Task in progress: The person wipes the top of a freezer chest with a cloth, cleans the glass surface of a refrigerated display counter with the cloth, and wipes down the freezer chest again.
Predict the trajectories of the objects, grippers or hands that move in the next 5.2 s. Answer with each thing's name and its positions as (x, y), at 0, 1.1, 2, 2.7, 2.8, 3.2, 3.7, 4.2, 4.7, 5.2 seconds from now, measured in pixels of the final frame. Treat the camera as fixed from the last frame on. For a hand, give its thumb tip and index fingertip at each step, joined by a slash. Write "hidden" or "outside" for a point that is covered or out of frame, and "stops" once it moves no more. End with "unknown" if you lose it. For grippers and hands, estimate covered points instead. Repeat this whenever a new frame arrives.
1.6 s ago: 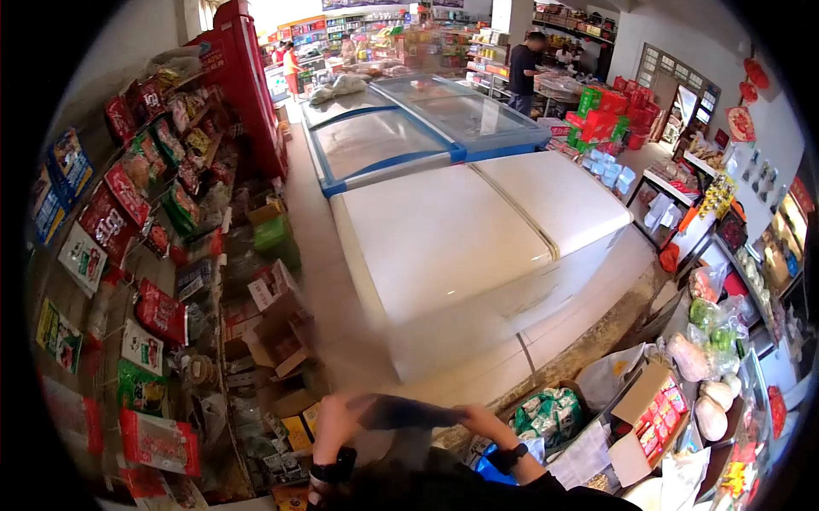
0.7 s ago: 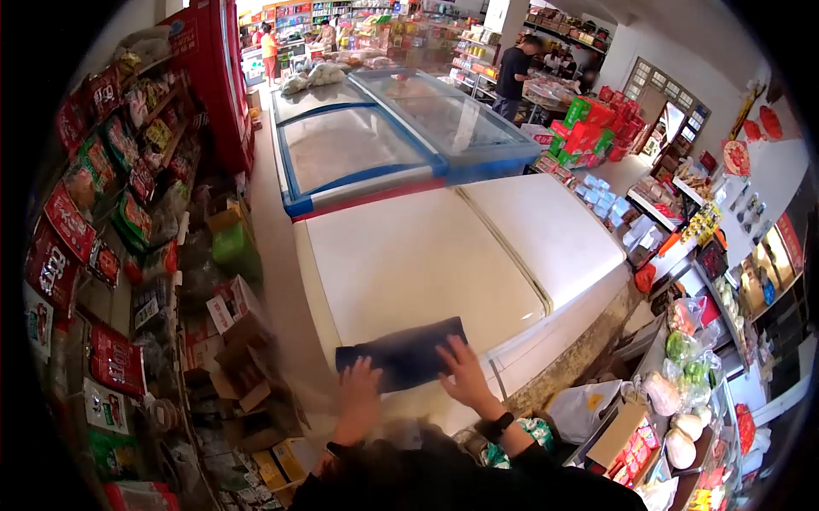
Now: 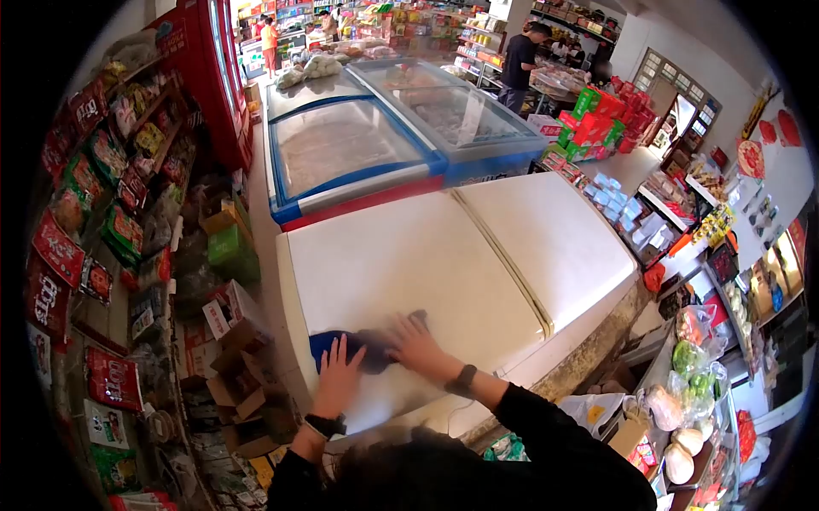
dark blue cleaning cloth: (367, 347) (346, 236) (348, 328) (382, 380) (412, 375) (429, 340) (394, 262) (387, 240) (396, 254) (423, 305)
left hand: (359, 372)/(363, 346) (348, 250)/(340, 230) (345, 353)/(344, 327) (376, 408)/(375, 381) (409, 408)/(411, 379) (439, 359)/(429, 338) (406, 277)/(393, 257) (405, 254)/(388, 234) (400, 274)/(396, 254) (428, 325)/(422, 304)
right hand: (387, 352)/(380, 326) (352, 228)/(357, 213) (372, 325)/(377, 322) (415, 374)/(402, 365) (444, 366)/(434, 357) (457, 335)/(449, 321) (413, 259)/(408, 245) (396, 236)/(396, 225) (415, 264)/(416, 248) (452, 312)/(445, 299)

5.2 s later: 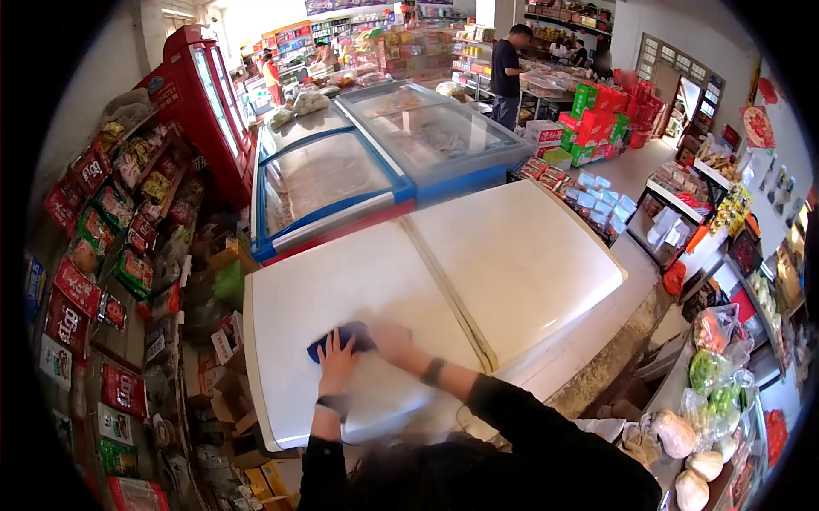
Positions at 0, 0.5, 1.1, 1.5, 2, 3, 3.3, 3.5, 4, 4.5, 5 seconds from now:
dark blue cleaning cloth: (351, 337) (416, 368) (392, 310) (380, 265) (378, 251) (426, 308) (490, 327) (498, 310) (478, 249) (458, 221) (458, 220)
left hand: (357, 356)/(353, 335) (425, 387)/(416, 366) (406, 325)/(394, 303) (389, 275)/(381, 259) (386, 259)/(380, 243) (433, 323)/(427, 305) (498, 343)/(492, 323) (509, 326)/(501, 308) (488, 261)/(479, 245) (471, 230)/(464, 215) (469, 229)/(465, 217)
right hand: (378, 344)/(371, 331) (455, 369)/(443, 353) (416, 307)/(411, 293) (398, 267)/(399, 252) (395, 258)/(395, 246) (460, 307)/(451, 301) (523, 321)/(514, 312) (533, 311)/(523, 301) (505, 251)/(497, 240) (484, 220)/(481, 214) (487, 222)/(480, 212)

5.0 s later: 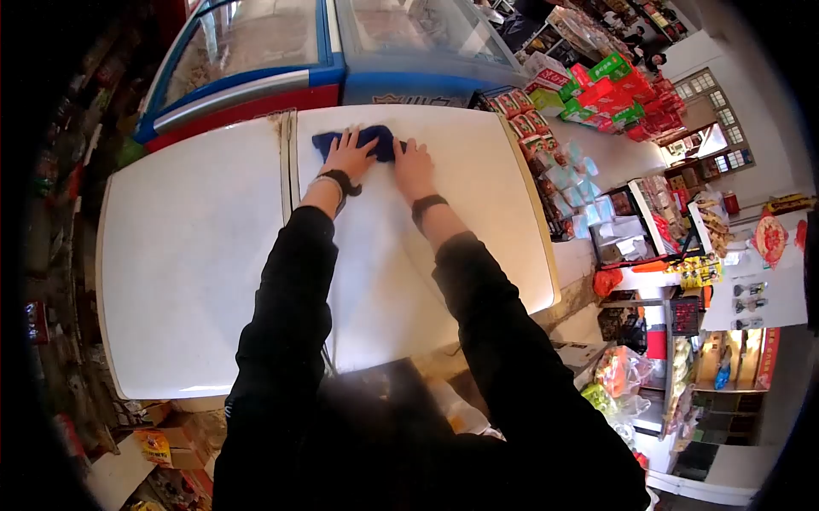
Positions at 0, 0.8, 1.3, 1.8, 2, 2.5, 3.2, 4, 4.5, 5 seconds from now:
dark blue cleaning cloth: (362, 141) (454, 300) (463, 232) (456, 145) (455, 142) (454, 142) (478, 170) (573, 314) (612, 343) (633, 323)
left hand: (374, 158)/(376, 138) (451, 323)/(455, 294) (461, 248)/(460, 219) (467, 164)/(465, 137) (468, 156)/(465, 136) (467, 158)/(465, 136) (480, 187)/(479, 166) (575, 312)/(567, 307) (616, 332)/(614, 326) (647, 316)/(644, 314)
right hand: (402, 157)/(398, 139) (499, 308)/(491, 294) (494, 244)/(493, 223) (486, 152)/(484, 151) (482, 152)/(483, 150) (478, 156)/(483, 148) (514, 188)/(509, 174) (574, 331)/(574, 318) (611, 356)/(618, 347) (625, 337)/(626, 331)

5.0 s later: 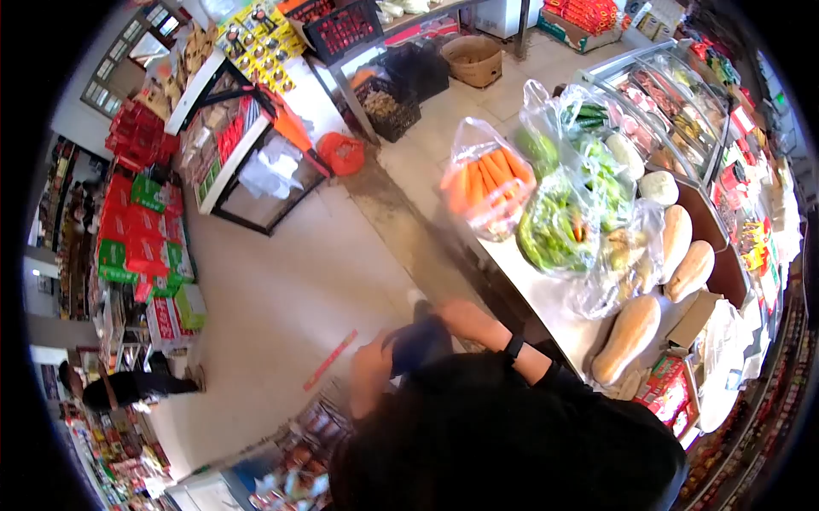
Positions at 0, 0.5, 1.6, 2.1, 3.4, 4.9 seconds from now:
dark blue cleaning cloth: (417, 344) (309, 177) (381, 51) (471, 39) (616, 73) (664, 78)
left hand: (393, 337)/(391, 337) (307, 180)/(307, 177) (382, 32)/(385, 34) (461, 23)/(468, 23) (605, 56)/(607, 60) (633, 64)/(648, 71)
right hand: (445, 319)/(432, 316) (372, 200)/(366, 198) (401, 65)/(406, 65) (492, 55)/(493, 57) (607, 76)/(619, 83) (658, 74)/(673, 82)

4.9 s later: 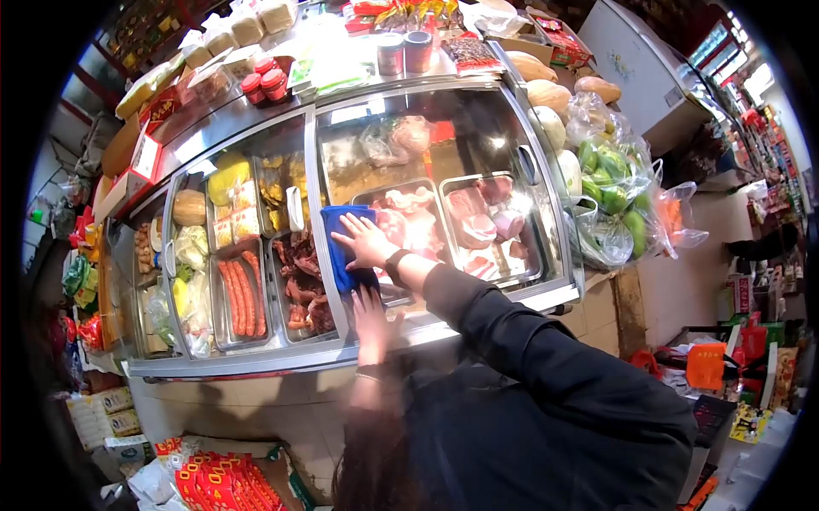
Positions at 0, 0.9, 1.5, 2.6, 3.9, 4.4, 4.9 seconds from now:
dark blue cleaning cloth: (348, 249) (541, 243) (429, 234) (370, 128) (451, 215) (439, 274) (431, 302)
left hand: (404, 312)/(371, 286) (522, 312)/(534, 285) (430, 299)/(428, 286) (395, 164)/(388, 145) (443, 283)/(452, 264) (438, 336)/(440, 329) (418, 365)/(425, 358)
right hand: (347, 269)/(331, 231) (533, 260)/(547, 228) (430, 264)/(427, 221) (367, 141)/(366, 115) (447, 235)/(457, 192) (433, 302)/(436, 259) (422, 319)/(428, 274)

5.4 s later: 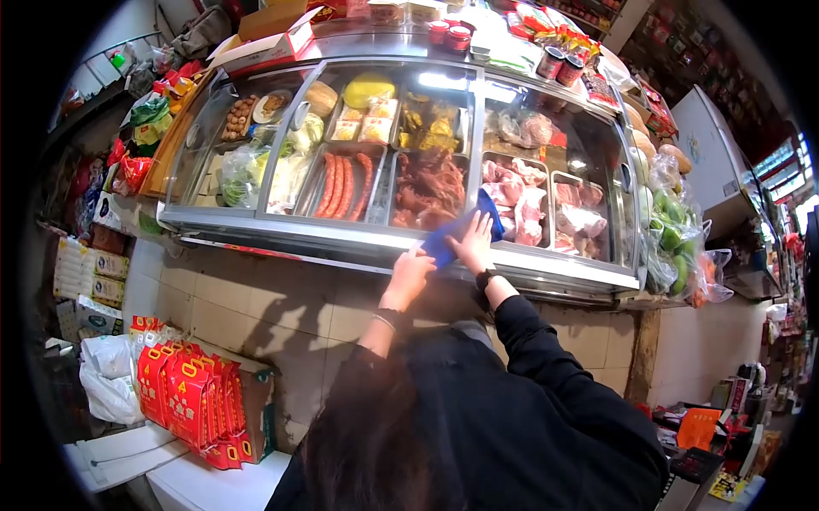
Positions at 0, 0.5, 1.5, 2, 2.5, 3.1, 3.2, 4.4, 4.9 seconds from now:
dark blue cleaning cloth: (458, 233) (437, 204) (295, 162) (290, 158) (359, 162) (406, 112) (411, 102) (333, 73) (364, 83)
left hand: (424, 269)/(434, 266) (399, 242)/(409, 237) (277, 207)/(278, 203) (285, 192)/(275, 198) (341, 189)/(342, 165) (393, 135)/(396, 110) (401, 126)/(402, 102) (344, 87)/(329, 77) (367, 114)/(355, 95)
right hand: (447, 235)/(475, 208) (428, 210)/(451, 178) (285, 175)/(295, 138) (281, 174)/(287, 139) (363, 173)/(391, 143) (405, 118)/(432, 100) (409, 108)/(434, 91) (329, 73)/(345, 60) (362, 88)/(377, 70)

